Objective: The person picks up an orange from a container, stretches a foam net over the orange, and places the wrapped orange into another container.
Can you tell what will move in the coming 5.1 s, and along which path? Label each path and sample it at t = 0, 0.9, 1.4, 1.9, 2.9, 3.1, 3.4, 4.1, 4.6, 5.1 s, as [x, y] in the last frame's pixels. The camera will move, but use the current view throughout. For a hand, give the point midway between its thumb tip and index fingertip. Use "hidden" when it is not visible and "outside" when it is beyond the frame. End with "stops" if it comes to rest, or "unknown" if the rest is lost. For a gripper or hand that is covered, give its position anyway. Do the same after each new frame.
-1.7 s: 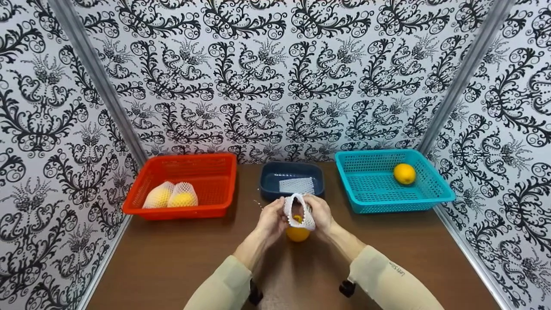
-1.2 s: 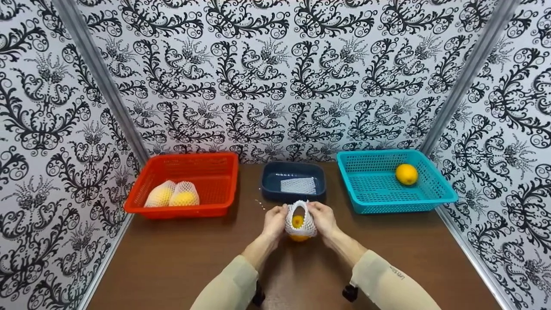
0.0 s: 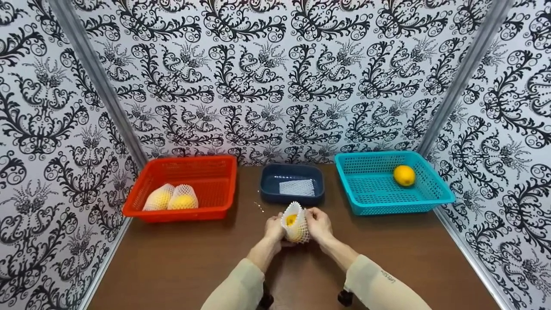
orange: [294, 227] [294, 222] [290, 219] [288, 211] [299, 203] [296, 203] [295, 205] [288, 203] [276, 200] [248, 191]
white foam net: [294, 224] [294, 223] [290, 222] [288, 213] [299, 207] [296, 207] [294, 207] [288, 207] [276, 205] [248, 195]
left hand: [287, 219] [285, 215] [281, 214] [284, 215] [290, 205] [289, 204] [286, 204] [290, 207] [276, 202] [249, 192]
right hand: [307, 215] [307, 213] [306, 210] [289, 216] [304, 205] [301, 205] [298, 206] [294, 206] [284, 204] [262, 210]

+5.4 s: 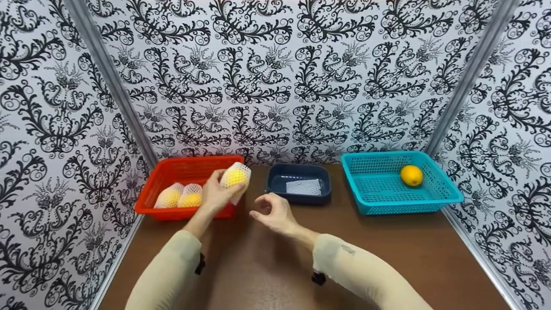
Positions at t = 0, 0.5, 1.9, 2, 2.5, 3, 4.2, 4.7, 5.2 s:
orange: [234, 179] [219, 178] stops
white foam net: [235, 181] [220, 178] [223, 179] [222, 179] [222, 177] [216, 179] stops
left hand: [237, 181] [221, 181] [220, 179] [219, 179] [226, 179] [249, 190] [322, 208] [349, 203] [369, 205]
right hand: [255, 211] [236, 212] [231, 210] [232, 210] [251, 215] [291, 207] [378, 185] [398, 177] [414, 176]

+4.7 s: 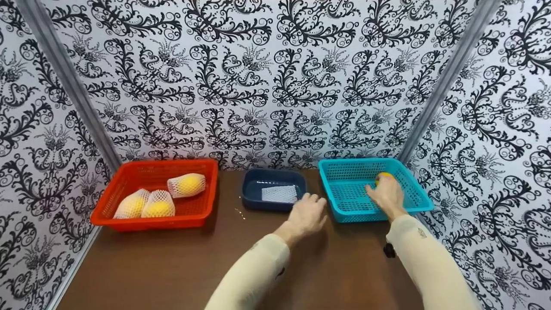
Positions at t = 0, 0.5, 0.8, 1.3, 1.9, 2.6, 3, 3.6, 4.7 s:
orange: [384, 180] [385, 180] [384, 179] [384, 179] [378, 181] [377, 186] [373, 180] [329, 198] [280, 239]
left hand: [326, 212] [345, 214] [347, 214] [347, 214] [347, 214] [346, 214] [340, 217] [313, 217] [283, 242]
right hand: [374, 185] [388, 184] [389, 181] [382, 181] [379, 179] [379, 187] [373, 181] [328, 198] [282, 239]

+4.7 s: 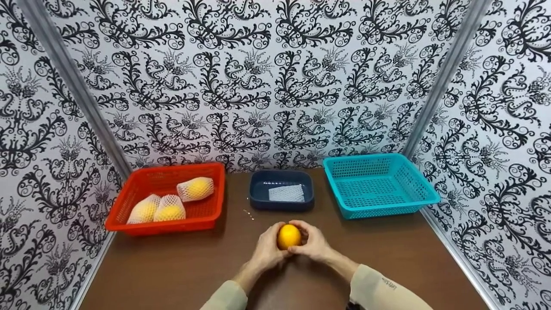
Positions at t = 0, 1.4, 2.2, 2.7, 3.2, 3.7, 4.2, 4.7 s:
white foam net: [287, 193] [287, 193] [290, 193] [290, 193] [287, 184] [278, 184] [283, 196] [283, 211]
left hand: [292, 240] [281, 192] [281, 194] [279, 195] [276, 187] [270, 182] [275, 192] [275, 206]
right hand: [291, 237] [288, 240] [289, 240] [289, 241] [289, 240] [290, 241] [300, 210] [299, 211]

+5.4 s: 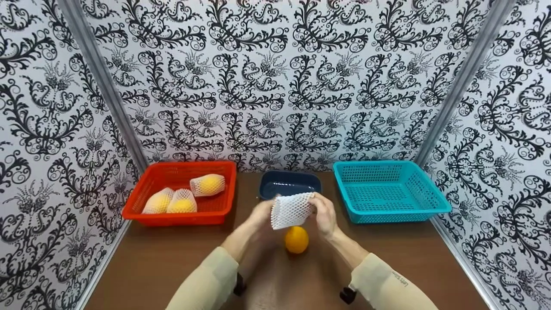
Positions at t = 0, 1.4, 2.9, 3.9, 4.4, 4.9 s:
orange: [296, 239] [296, 239] [292, 227] [289, 223] [288, 221] [289, 213]
white foam net: [292, 210] [297, 230] [291, 222] [288, 221] [286, 221] [288, 212]
left hand: [291, 203] [290, 225] [282, 219] stops
right hand: [308, 204] [305, 224] [302, 217] [301, 215] [300, 216] [290, 216]

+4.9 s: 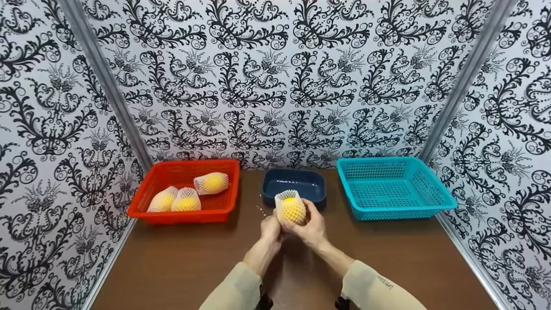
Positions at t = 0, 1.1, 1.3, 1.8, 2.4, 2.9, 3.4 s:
orange: [292, 211] [298, 208] [299, 208] [293, 206] [272, 198] [239, 184] [211, 187]
white foam net: [291, 209] [297, 209] [297, 210] [292, 209] [271, 200] [236, 185] [209, 188]
right hand: [293, 214] [300, 209] [299, 209] [294, 207] [272, 200] [239, 185] [213, 189]

